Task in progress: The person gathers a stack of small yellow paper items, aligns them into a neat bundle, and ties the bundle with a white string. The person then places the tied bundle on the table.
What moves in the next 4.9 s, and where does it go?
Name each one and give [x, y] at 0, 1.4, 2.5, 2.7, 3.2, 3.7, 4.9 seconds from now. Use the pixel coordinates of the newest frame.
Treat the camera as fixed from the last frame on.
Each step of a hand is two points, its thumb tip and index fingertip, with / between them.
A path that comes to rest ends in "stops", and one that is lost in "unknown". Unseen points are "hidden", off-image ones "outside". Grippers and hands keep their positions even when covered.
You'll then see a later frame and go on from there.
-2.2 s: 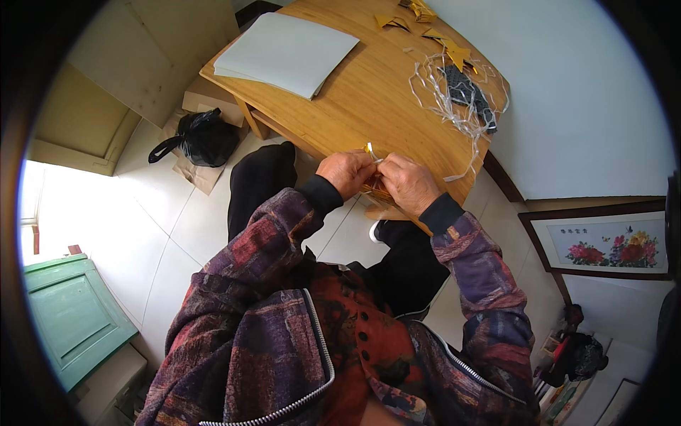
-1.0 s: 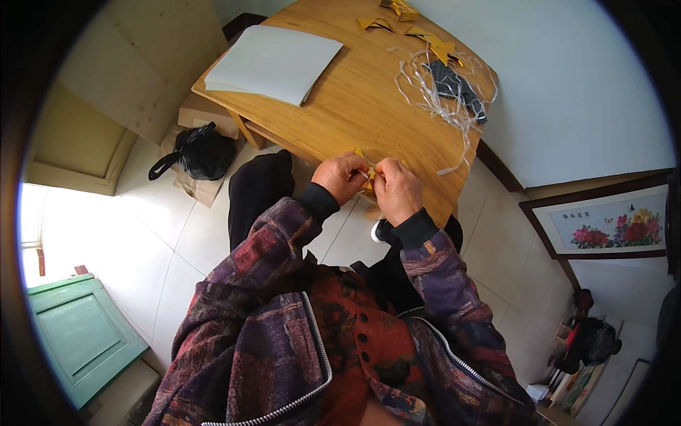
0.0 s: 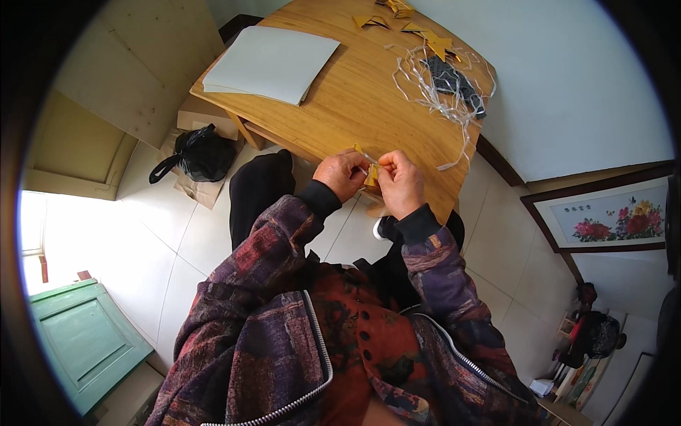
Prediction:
left hand: [362, 172]/[363, 169] [368, 181]/[366, 172] [369, 189]/[363, 168] [369, 189]/[363, 168] [371, 189]/[367, 163] [371, 190]/[368, 158] [369, 184]/[368, 175]
right hand: [382, 168]/[382, 162] [377, 167]/[374, 164] [378, 182]/[378, 180] [377, 181]/[377, 178] [378, 177]/[379, 175] [374, 185]/[376, 182] [377, 177]/[380, 175]

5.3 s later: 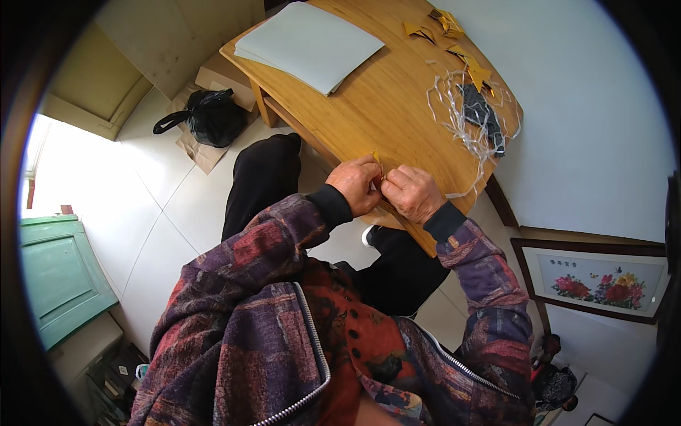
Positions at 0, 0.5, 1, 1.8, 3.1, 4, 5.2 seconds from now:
stack of yellow paper stars: [381, 185] [387, 190] [386, 192] [386, 195] [386, 195] [372, 164] [383, 193]
right hand: [388, 191]/[390, 189] [390, 174]/[392, 173] [387, 178]/[386, 176] [385, 184]/[386, 181] [387, 181]/[388, 178] [384, 183]/[388, 183] [380, 181]/[379, 179]

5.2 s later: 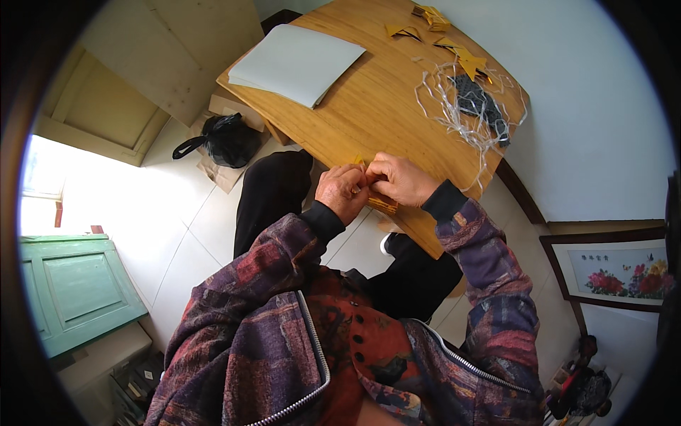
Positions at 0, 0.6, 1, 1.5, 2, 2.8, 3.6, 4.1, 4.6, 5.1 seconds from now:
white tying string: hidden hidden hidden [376, 178] [372, 200] [372, 172] [373, 173] [373, 177] [369, 179] [367, 175]
right hand: [373, 185]/[373, 183] [373, 184]/[374, 183] [375, 181]/[376, 183] [386, 175]/[390, 172] [387, 233]/[381, 213] [382, 167]/[380, 162] [382, 165]/[377, 164] [378, 168]/[376, 166] [371, 171]/[370, 168] [371, 170]/[374, 168]

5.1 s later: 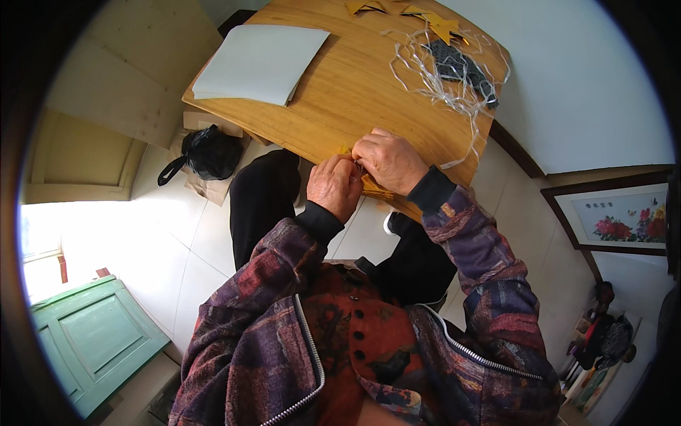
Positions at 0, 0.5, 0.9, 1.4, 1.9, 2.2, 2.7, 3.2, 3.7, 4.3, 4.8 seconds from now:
stack of yellow paper stars: [371, 184] [371, 184] [369, 185] [369, 185] [368, 185] [368, 185] [368, 184] [366, 187] [363, 179] stops
right hand: [359, 157]/[361, 156] [359, 165]/[361, 164] [360, 163]/[362, 160] [360, 167]/[360, 165] [359, 166]/[360, 165] [360, 167]/[358, 165] [362, 166]/[356, 167] [363, 168]/[363, 163] [376, 170]/[377, 165] [366, 180]/[370, 178] [367, 181]/[370, 179]

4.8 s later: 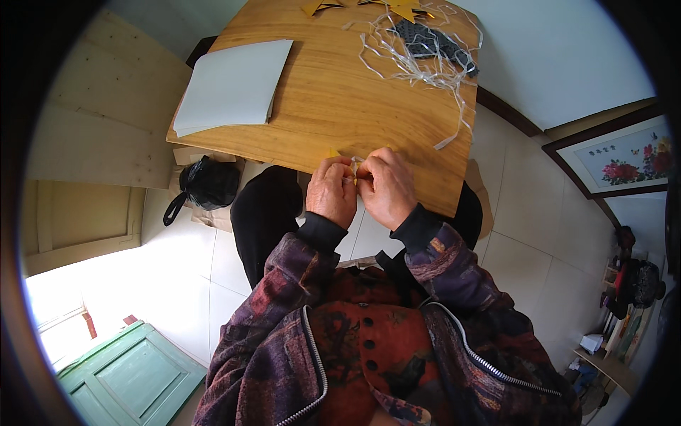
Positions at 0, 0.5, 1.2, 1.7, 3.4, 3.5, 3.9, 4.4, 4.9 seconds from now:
white tying string: [354, 167] [356, 168] [356, 162] [355, 160] [349, 153] [349, 153] [352, 154] [357, 151] [358, 152]
left hand: [350, 177]/[348, 174] [351, 185]/[349, 174] [351, 181]/[347, 173] [350, 173]/[344, 170] [340, 173]/[316, 152] [340, 172]/[312, 151] [346, 172]/[322, 149] [345, 171]/[328, 153] [335, 141]/[335, 136]

